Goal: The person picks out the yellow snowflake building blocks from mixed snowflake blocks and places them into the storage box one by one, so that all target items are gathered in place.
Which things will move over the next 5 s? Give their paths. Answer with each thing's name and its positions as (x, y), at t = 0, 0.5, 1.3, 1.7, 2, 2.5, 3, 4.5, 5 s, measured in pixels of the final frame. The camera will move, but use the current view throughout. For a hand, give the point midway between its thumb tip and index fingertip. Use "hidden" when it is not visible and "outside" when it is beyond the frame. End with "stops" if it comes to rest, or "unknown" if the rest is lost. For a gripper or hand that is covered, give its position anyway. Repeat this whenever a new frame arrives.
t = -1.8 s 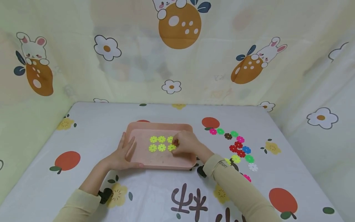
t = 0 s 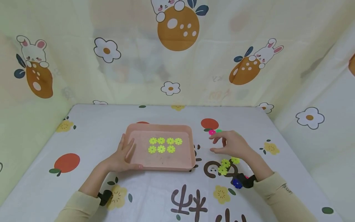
yellow snowflake block: (235, 161) (235, 161) (235, 161) (235, 161) (235, 160) (235, 160) (236, 158) (207, 146) (192, 144)
right hand: (215, 144) (229, 148) (238, 156) (237, 159) (237, 158) (238, 161) (238, 159) (211, 147) (196, 145)

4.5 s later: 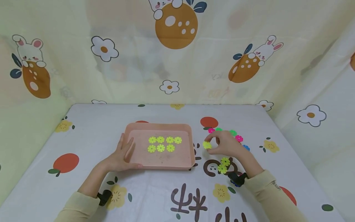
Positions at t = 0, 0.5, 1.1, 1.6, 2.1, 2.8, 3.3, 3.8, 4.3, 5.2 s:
yellow snowflake block: (207, 145) (191, 143) (180, 144) (180, 147) stops
right hand: (211, 146) (195, 144) (185, 145) (185, 148) (183, 147) (185, 145) (195, 145) (206, 147) (217, 150) (224, 163)

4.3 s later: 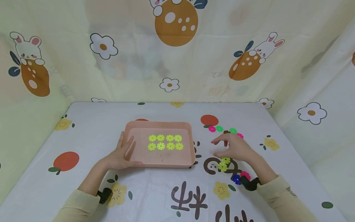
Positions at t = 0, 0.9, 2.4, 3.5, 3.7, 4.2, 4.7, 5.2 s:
yellow snowflake block: (222, 166) (222, 166) (223, 167) (212, 160) (209, 158) (193, 154) (178, 152) (166, 153)
right hand: (217, 148) (224, 161) (226, 167) (216, 160) (212, 159) (197, 155) (182, 153) (171, 153)

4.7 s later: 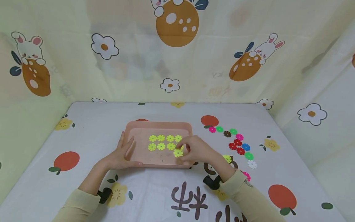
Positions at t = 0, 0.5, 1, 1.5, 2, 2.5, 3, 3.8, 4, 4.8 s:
yellow snowflake block: (178, 152) (167, 154) (163, 156) stops
right hand: (183, 153) (171, 154) (169, 156) (166, 156) (168, 154) (176, 150) (186, 150) (209, 148) (214, 149) (227, 155)

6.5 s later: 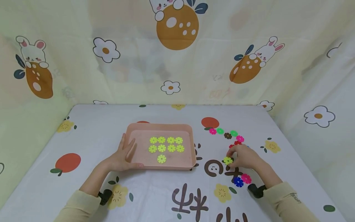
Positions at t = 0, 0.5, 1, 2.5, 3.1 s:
yellow snowflake block: (228, 161) (221, 155) (206, 152) (173, 157) (172, 159)
right hand: (231, 161) (225, 155) (210, 152) (178, 157) (178, 158)

